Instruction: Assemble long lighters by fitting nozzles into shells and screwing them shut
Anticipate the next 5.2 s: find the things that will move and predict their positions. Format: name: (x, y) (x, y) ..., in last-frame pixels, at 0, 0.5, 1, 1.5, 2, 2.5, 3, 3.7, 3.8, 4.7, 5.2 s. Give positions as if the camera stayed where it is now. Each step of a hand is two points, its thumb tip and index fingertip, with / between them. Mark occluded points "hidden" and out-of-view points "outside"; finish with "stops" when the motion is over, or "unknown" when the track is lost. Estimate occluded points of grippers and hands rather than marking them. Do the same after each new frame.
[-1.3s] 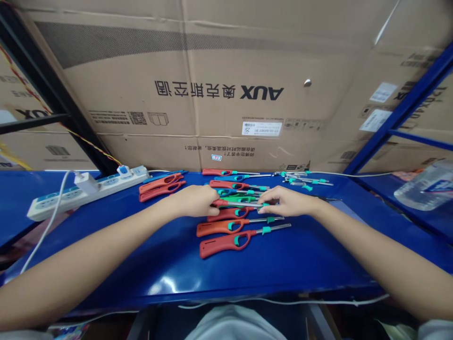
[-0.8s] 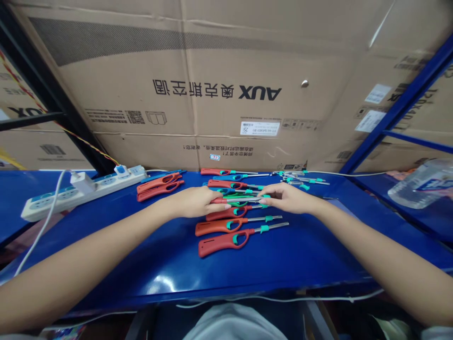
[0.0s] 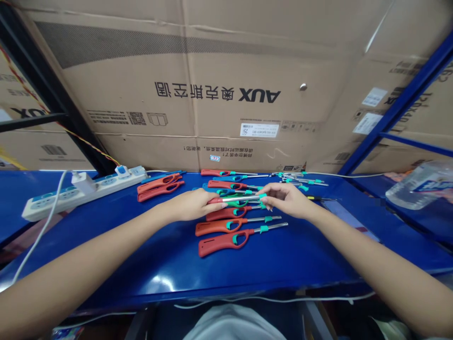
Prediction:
red long lighter: (214, 201) (215, 196) (217, 211) (218, 218) (218, 220) (218, 220) (218, 208) (218, 213) (219, 213) (217, 208) (210, 193)
left hand: (226, 204)/(210, 212) (231, 190)/(227, 199) (231, 202)/(225, 215) (237, 204)/(231, 216) (237, 206)/(231, 220) (236, 208)/(230, 220) (232, 204)/(224, 216) (233, 207)/(226, 218) (233, 206)/(226, 218) (231, 206)/(223, 218) (215, 196)/(215, 194)
right hand: (260, 200)/(259, 199) (258, 168)/(253, 171) (257, 179)/(255, 183) (260, 178)/(259, 184) (264, 183)/(262, 184) (261, 183)/(257, 184) (267, 179)/(263, 177) (260, 188)/(257, 188) (260, 188)/(257, 187) (258, 189)/(255, 186) (253, 191)/(253, 184)

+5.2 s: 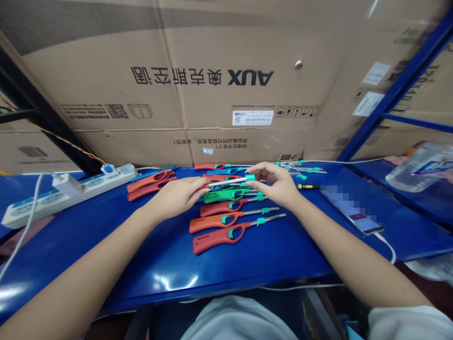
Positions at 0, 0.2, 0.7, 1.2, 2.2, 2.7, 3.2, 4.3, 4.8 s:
red long lighter: (201, 188) (198, 186) (207, 186) (205, 188) (203, 199) (204, 200) (216, 178) (222, 184) (222, 184)
blue long lighter: (227, 172) (227, 172) (227, 172) (227, 172) (227, 172) (227, 172) (232, 169) (231, 167) (212, 173)
left hand: (207, 191)/(208, 189) (205, 188)/(208, 185) (206, 190)/(208, 187) (206, 192)/(203, 192) (214, 200)/(208, 202) (217, 202)/(209, 204) (236, 181)/(227, 181) (222, 172)/(218, 168) (206, 177)/(200, 175)
right hand: (247, 184)/(246, 175) (243, 189)/(242, 183) (245, 189)/(244, 184) (246, 184)/(247, 181) (236, 199)/(237, 194) (236, 201)/(238, 198) (240, 172)/(240, 170) (246, 170)/(249, 174) (251, 173)/(250, 174)

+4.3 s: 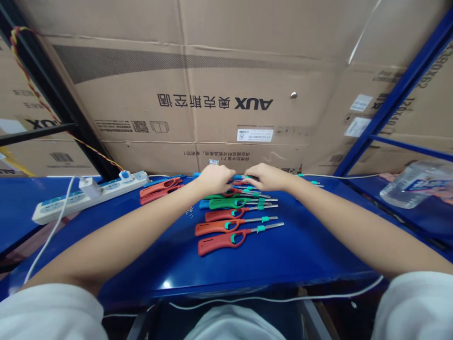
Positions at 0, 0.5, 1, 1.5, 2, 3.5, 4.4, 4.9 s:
blue long lighter: (235, 178) (218, 182) (219, 180) (221, 180) (227, 174) (223, 177) stops
red long lighter: (222, 176) (222, 176) (222, 176) (222, 176) hidden (218, 199) (241, 190) (241, 190)
green long lighter: (231, 203) (231, 203) (231, 203) (231, 203) (231, 203) (231, 203) (226, 196) (225, 193)
red lighter shell, upper half: (222, 242) (222, 242) (222, 242) (222, 242) (222, 242) (222, 242) (225, 237) (226, 226)
orange lighter shell: (218, 227) (218, 227) (218, 227) (218, 227) (218, 227) (218, 227) (223, 219) (224, 215)
left hand: (227, 181)/(223, 178) (213, 185)/(207, 184) (216, 185)/(210, 183) (220, 186)/(216, 184) (225, 181)/(221, 178) (224, 200)/(218, 201) (233, 226)/(235, 203) (233, 230)/(235, 218)
right hand: (248, 180)/(251, 184) (252, 183)/(252, 184) (252, 185)/(252, 187) (246, 184)/(250, 190) (235, 167)/(235, 173) (248, 199)/(246, 201) (238, 237)/(242, 220) (237, 237)/(240, 218)

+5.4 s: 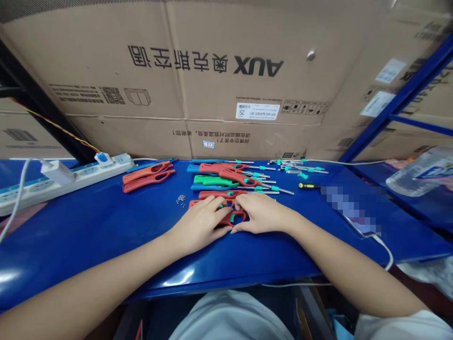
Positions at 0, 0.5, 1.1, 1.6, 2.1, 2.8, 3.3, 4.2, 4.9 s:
red lighter shell, upper half: (224, 218) (227, 206) (219, 206) (208, 191) (203, 188) (225, 207) (227, 218) (237, 246) (177, 266)
red lighter shell, lower half: hidden (232, 223) (232, 223) (232, 223) (232, 223) (232, 223) (233, 226) (245, 255) (198, 237)
metal nozzle assembly with green fittings: (262, 215) (261, 209) (244, 200) (240, 202) (238, 200) (267, 168) (293, 165) (294, 170) hidden
orange lighter shell: (212, 202) (212, 202) (212, 202) (212, 202) (212, 202) (212, 202) (212, 202) (223, 212) (231, 215)
left hand: (229, 227)/(234, 211) (233, 217)/(233, 203) (228, 217)/(226, 212) (223, 203)/(218, 202) (226, 194)/(220, 193) (237, 216)/(238, 200) (223, 230)/(233, 214) (239, 255)/(250, 238) (187, 237)/(193, 237)
right hand: (232, 233)/(240, 213) (242, 208)/(243, 208) (244, 201)/(248, 203) (241, 205)/(243, 204) (238, 205)/(238, 201) (262, 173)/(262, 175) (295, 169)/(286, 162) (248, 213)/(245, 211) (243, 222)/(244, 212)

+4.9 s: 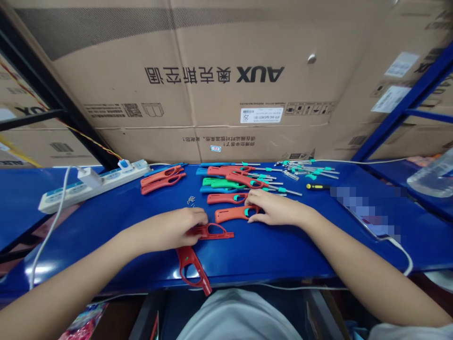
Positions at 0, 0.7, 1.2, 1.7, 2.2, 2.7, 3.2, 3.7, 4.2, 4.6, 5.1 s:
red lighter shell, upper half: (188, 260) (190, 255) (217, 240) (215, 240) (214, 237) (210, 233) (208, 235) (162, 162) (169, 164) stops
red lighter shell, lower half: (205, 232) (191, 261) (218, 244) (214, 245) (212, 242) (210, 239) (208, 238) (162, 163) (169, 165) stops
orange lighter shell: (237, 214) (234, 213) (238, 210) (240, 210) (240, 211) (242, 211) (243, 214) (245, 213) (245, 209) (239, 209) (233, 200)
left hand: (197, 233)/(202, 234) (198, 259)/(194, 249) (233, 256)/(228, 232) (211, 253)/(227, 235) (205, 246)/(216, 237) (202, 238)/(213, 229) (196, 243)/(208, 235) (173, 167)/(161, 167) (185, 159)/(186, 153) (237, 216)/(243, 206) (237, 206)/(236, 198)
right hand: (249, 221)/(250, 211) (247, 221)/(247, 211) (250, 217)/(247, 206) (251, 217)/(249, 206) (252, 217)/(251, 207) (253, 219)/(253, 207) (257, 221)/(258, 211) (257, 222)/(261, 214) (258, 220)/(254, 209) (255, 216)/(248, 206) (255, 207)/(255, 207)

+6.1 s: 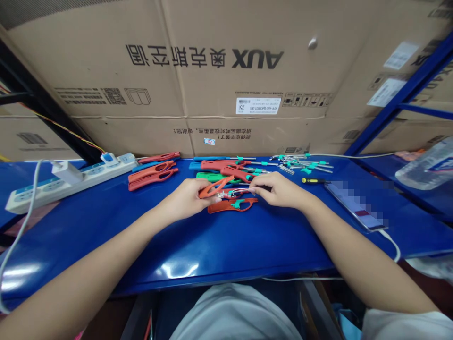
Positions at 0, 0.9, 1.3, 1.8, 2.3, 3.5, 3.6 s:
orange lighter shell: (214, 189) (216, 190) (218, 190) (226, 204) (224, 203) (228, 209) (228, 209)
left hand: (222, 198)/(213, 201) (239, 201)/(235, 200) (233, 197)/(237, 194) (229, 216)/(233, 197) (226, 216)/(231, 196) (232, 224)/(236, 200) (230, 225)/(235, 202)
right hand: (250, 189)/(254, 197) (230, 212)/(236, 195) (236, 201)/(235, 201) (246, 204)/(245, 203) (249, 200)/(246, 203) unknown

